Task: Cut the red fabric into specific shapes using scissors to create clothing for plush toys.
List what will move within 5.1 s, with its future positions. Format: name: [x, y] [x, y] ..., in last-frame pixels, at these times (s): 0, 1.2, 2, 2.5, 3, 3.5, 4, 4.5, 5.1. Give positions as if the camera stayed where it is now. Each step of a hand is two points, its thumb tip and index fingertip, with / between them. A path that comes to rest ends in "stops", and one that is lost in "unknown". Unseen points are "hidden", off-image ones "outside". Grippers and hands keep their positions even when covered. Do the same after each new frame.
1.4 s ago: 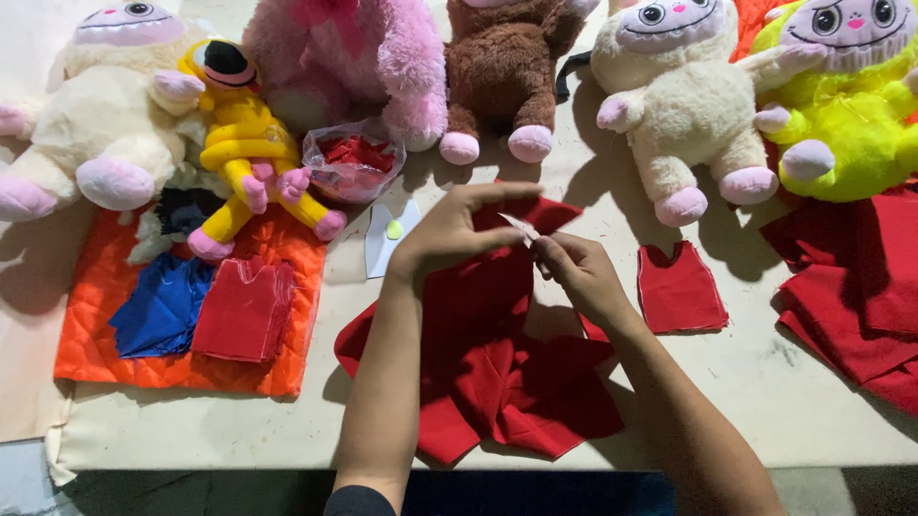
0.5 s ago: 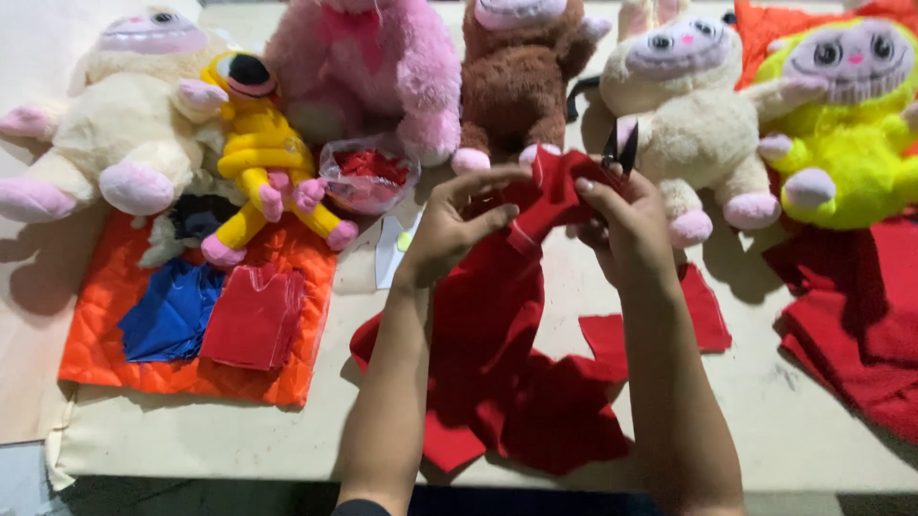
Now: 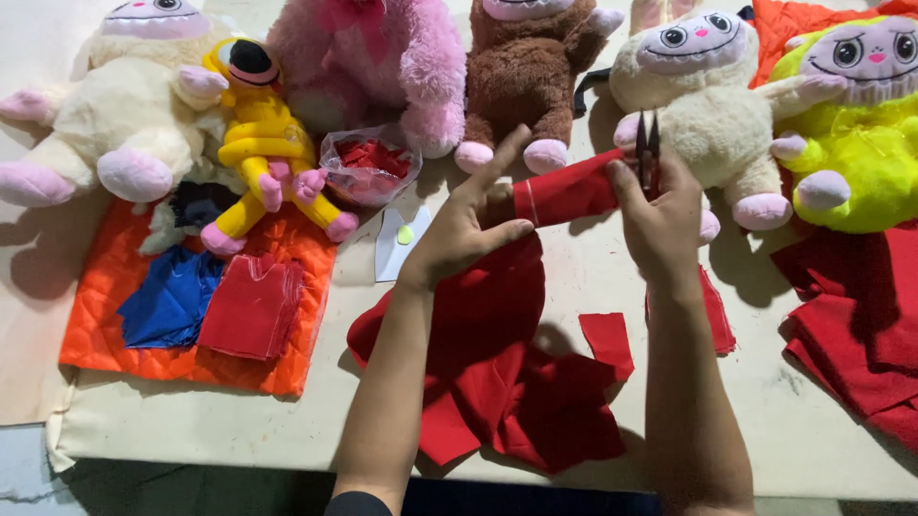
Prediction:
black thread snips: [648, 155] [526, 232] [531, 222] [681, 167] [629, 190] [613, 180] [657, 158] [647, 156] [633, 166]
small chalk-marked red fabric piece: [568, 192] [535, 198] [546, 186] [597, 314] [562, 248] [541, 213] [574, 180] [577, 219] [538, 187]
left hand: [535, 233]/[524, 132] [516, 248]/[526, 161] [529, 257]/[535, 150] [572, 349]/[600, 329] [529, 230]/[545, 230] [521, 204]/[514, 164] [532, 196]/[545, 192] [436, 176]/[557, 220] [557, 204]/[558, 177]
right hand: [614, 161]/[620, 154] [526, 228]/[543, 262] [542, 228]/[547, 254] [687, 179]/[658, 193] [619, 205]/[605, 198] [569, 208]/[583, 202] [600, 164]/[611, 168] [611, 176]/[616, 177] [636, 157]/[598, 164]

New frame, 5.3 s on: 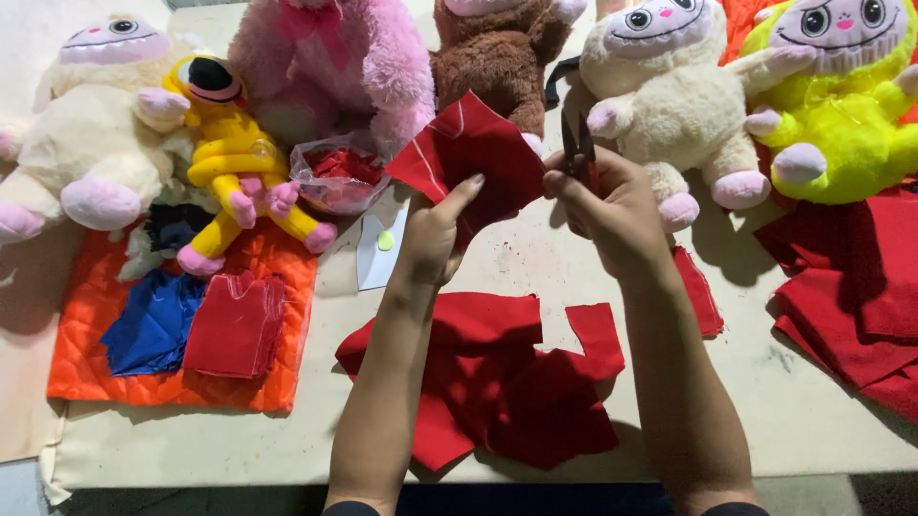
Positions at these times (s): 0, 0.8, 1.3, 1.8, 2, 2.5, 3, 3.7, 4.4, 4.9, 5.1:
black thread snips: [578, 155] [513, 183] [512, 183] [543, 215] [545, 216] [553, 219] [523, 237] [499, 249] [503, 242] stops
small chalk-marked red fabric piece: [468, 162] [417, 140] [424, 143] [481, 210] [483, 201] [492, 228] [470, 228] [460, 223] [462, 218] [462, 211] [467, 210]
left hand: [490, 180]/[480, 157] [466, 162]/[429, 134] [470, 163]/[428, 135] [475, 212]/[467, 190] [431, 212]/[467, 200] [542, 266]/[464, 207] [480, 237]/[468, 201] [485, 235]/[446, 205] [486, 227]/[442, 196] [490, 231]/[443, 197] [496, 231]/[446, 194]
right hand: [548, 173]/[546, 163] [524, 173]/[507, 210] [520, 174]/[504, 208] [518, 223]/[525, 227] [516, 221]/[522, 224] [519, 220]/[526, 218] [499, 243]/[499, 243] [505, 244]/[493, 275] [509, 241]/[494, 265] [509, 238]/[496, 266] [512, 237]/[502, 267]

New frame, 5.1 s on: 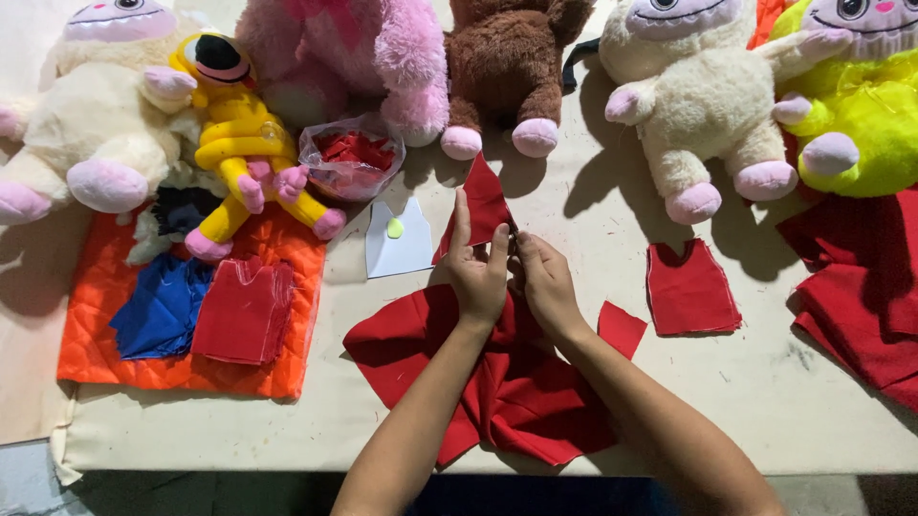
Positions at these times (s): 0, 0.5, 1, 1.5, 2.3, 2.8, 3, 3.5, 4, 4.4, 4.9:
black thread snips: [516, 238] [518, 237] [519, 235] [520, 235] [540, 228] [563, 220] [577, 209] [573, 222] [566, 226] [532, 232] [529, 237]
small chalk-marked red fabric piece: [478, 205] [478, 203] [477, 202] [474, 200] [465, 199] [513, 206] [520, 215] [508, 247] [485, 231] stops
left hand: [507, 227]/[457, 189] [511, 229]/[450, 191] [516, 231]/[451, 193] [511, 230]/[441, 193] [506, 231]/[432, 191] [536, 249]/[477, 189] [464, 216]/[442, 186] [466, 219]/[501, 201] [491, 245]/[482, 233] [497, 252]/[477, 237] [512, 241]/[487, 227]
right hand: [523, 233]/[513, 264] [525, 232]/[512, 263] [526, 229]/[517, 262] [529, 230]/[519, 262] [552, 222]/[527, 244] [535, 221]/[545, 229] [544, 225]/[554, 224] [545, 228]/[547, 224] [535, 233]/[538, 224] [545, 226]/[530, 258] [533, 230]/[527, 260]

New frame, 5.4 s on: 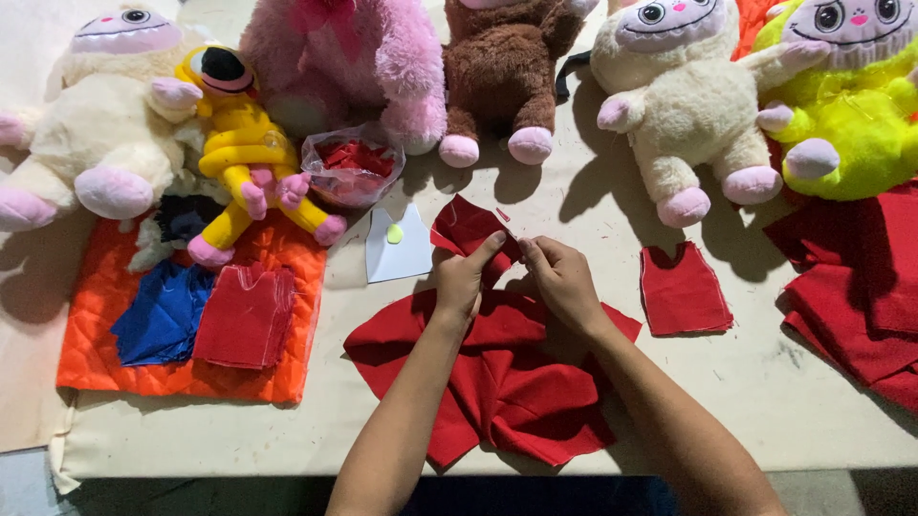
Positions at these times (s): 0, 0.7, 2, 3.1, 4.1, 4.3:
black thread snips: [518, 241] [517, 239] [534, 225] [487, 198] [565, 222] [554, 226]
small chalk-marked red fabric piece: [473, 234] [473, 233] [468, 230] [452, 232] [512, 271] [512, 269]
left hand: [510, 239]/[483, 219] [504, 241]/[482, 226] [493, 249]/[470, 236] [464, 231]/[451, 224] [534, 275]/[524, 262] [521, 278]/[515, 270]
right hand: [525, 238]/[518, 258] [524, 237]/[517, 259] [542, 226]/[530, 252] [497, 207]/[502, 200] [546, 227]/[550, 245] [554, 230]/[555, 249]

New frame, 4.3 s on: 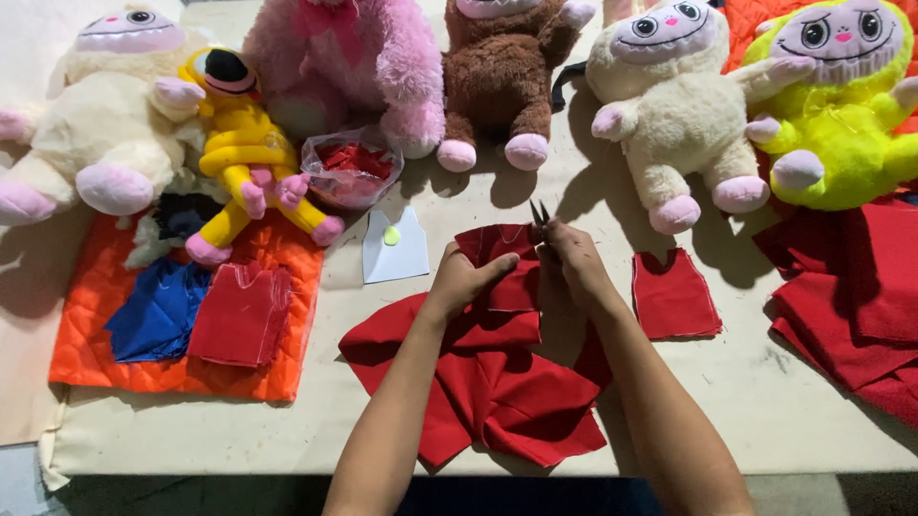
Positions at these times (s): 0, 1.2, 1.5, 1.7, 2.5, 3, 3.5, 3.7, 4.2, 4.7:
black thread snips: [542, 221] [538, 232] [539, 231] [538, 238] [543, 223] [576, 213] [546, 226] [569, 226] [556, 228] [552, 228]
small chalk-marked red fabric piece: [502, 262] [488, 258] [484, 258] [486, 260] [494, 270] [524, 194] [487, 234] [493, 236] [480, 231] [494, 243]
left hand: [510, 270]/[505, 264] [506, 249]/[496, 254] [499, 245]/[484, 251] [507, 248]/[489, 257] [515, 259]/[501, 263] [441, 217]/[496, 199] [490, 244]/[485, 233] [490, 237]/[487, 225] [484, 235]/[479, 220] [491, 234]/[490, 220]
right hand: [542, 224]/[543, 243] [546, 226]/[548, 257] [551, 226]/[548, 259] [546, 232]/[543, 263] [549, 223]/[533, 239] [550, 218]/[560, 225] [527, 232]/[530, 240] [534, 233]/[541, 228] [527, 233]/[536, 214] [523, 240]/[528, 233]

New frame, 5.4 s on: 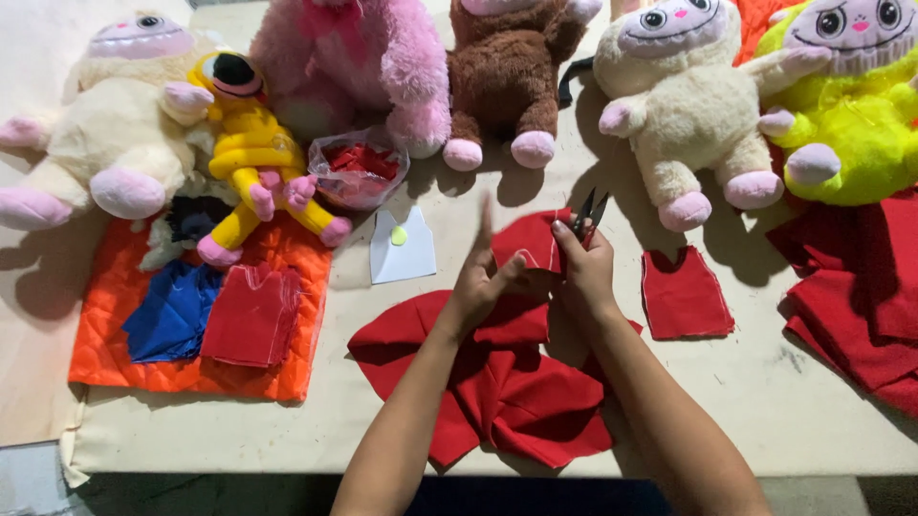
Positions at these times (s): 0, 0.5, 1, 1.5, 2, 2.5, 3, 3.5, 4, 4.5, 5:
black thread snips: [585, 219] [523, 242] [515, 248] [514, 258] [528, 238] [526, 229] [507, 231] [517, 232] stops
small chalk-marked red fabric piece: [531, 242] [470, 222] [485, 222] [480, 230] [487, 225] [487, 215] [476, 215] [489, 218] stops
left hand: [520, 257]/[500, 205] [478, 232]/[456, 202] [498, 238]/[468, 202] [490, 236]/[474, 212] [490, 230]/[489, 211] [482, 225]/[478, 197] [491, 223]/[467, 198] [500, 229]/[476, 199] [501, 228]/[472, 195] [506, 231]/[477, 196] [508, 232]/[478, 196]
right hand: [548, 224]/[554, 224] [535, 239]/[510, 249] [519, 243]/[506, 265] [519, 247]/[499, 253] [536, 233]/[522, 225] [531, 231]/[522, 218] [514, 232]/[502, 225] [522, 231]/[510, 229] stops

